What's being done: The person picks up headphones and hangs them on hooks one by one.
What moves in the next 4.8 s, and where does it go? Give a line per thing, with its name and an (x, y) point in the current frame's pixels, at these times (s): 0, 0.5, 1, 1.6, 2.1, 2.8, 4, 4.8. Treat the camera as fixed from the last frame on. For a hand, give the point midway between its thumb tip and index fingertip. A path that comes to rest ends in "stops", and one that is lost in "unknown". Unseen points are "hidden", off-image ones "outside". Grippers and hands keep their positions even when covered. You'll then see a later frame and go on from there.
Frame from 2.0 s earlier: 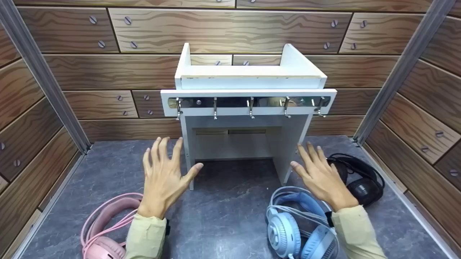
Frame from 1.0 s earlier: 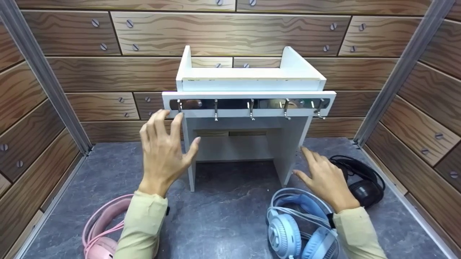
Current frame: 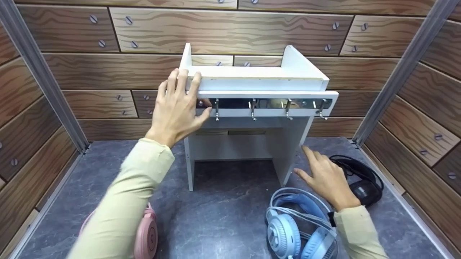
right hand: (304, 160) (298, 161) (299, 161) (297, 162) (298, 164) (303, 166) (309, 180) (313, 187)

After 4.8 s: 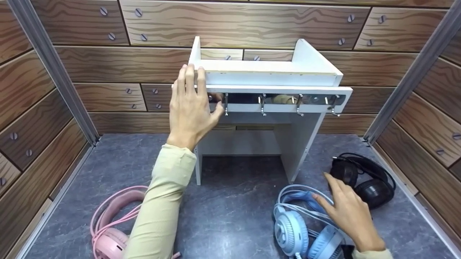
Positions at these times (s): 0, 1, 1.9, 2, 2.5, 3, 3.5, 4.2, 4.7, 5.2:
right hand: (322, 185) (322, 192) (326, 204) (327, 205) (326, 210) (327, 215) (328, 218) (327, 222) (332, 223) (332, 224)

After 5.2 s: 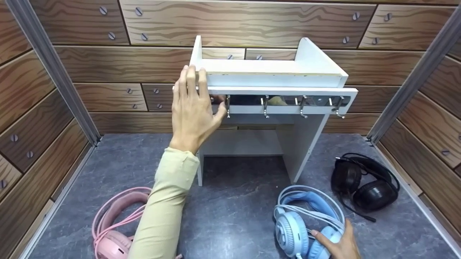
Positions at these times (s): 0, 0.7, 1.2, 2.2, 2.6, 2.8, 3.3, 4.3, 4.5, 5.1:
light blue headphones: (310, 224) (311, 225) (313, 220) (316, 218) (317, 217) (316, 216) (315, 216) (325, 210) (326, 209) (327, 203)
right hand: (335, 226) (340, 229) (343, 227) (347, 227) (347, 228) (346, 228) (345, 228) (354, 225) (353, 225) (356, 217)

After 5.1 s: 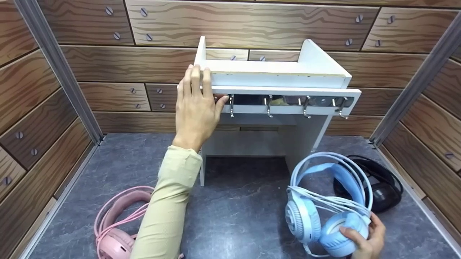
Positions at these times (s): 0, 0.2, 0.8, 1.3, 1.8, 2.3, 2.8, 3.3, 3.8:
light blue headphones: (329, 204) (330, 204) (335, 200) (337, 198) (340, 193) (344, 186) (346, 183) (348, 182) (349, 179)
right hand: (359, 219) (359, 219) (365, 216) (368, 215) (369, 211) (372, 206) (376, 203) (378, 201) (379, 200)

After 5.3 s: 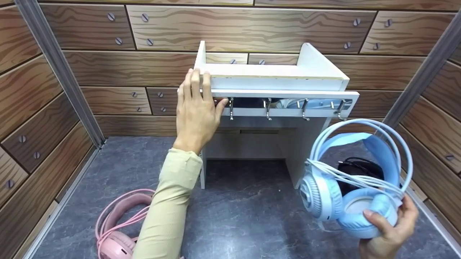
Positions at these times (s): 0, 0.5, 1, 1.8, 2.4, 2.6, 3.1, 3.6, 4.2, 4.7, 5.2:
light blue headphones: (354, 179) (356, 180) (356, 178) (354, 176) (352, 176) (351, 176) (349, 176) (347, 176) (340, 173) (336, 172) (333, 165)
right hand: (384, 202) (387, 202) (387, 202) (384, 198) (382, 198) (381, 198) (379, 198) (377, 198) (369, 194) (362, 191) (357, 184)

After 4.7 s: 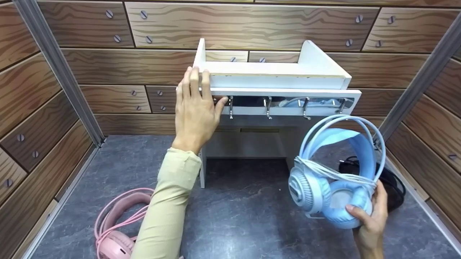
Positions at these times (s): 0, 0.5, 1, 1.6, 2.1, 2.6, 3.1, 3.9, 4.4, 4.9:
light blue headphones: (336, 171) (334, 164) (331, 160) (327, 155) (326, 154) (325, 154) (327, 154) stops
right hand: (363, 191) (358, 184) (356, 176) (349, 172) (346, 173) (344, 173) (346, 174) (349, 172) (351, 172) (353, 173)

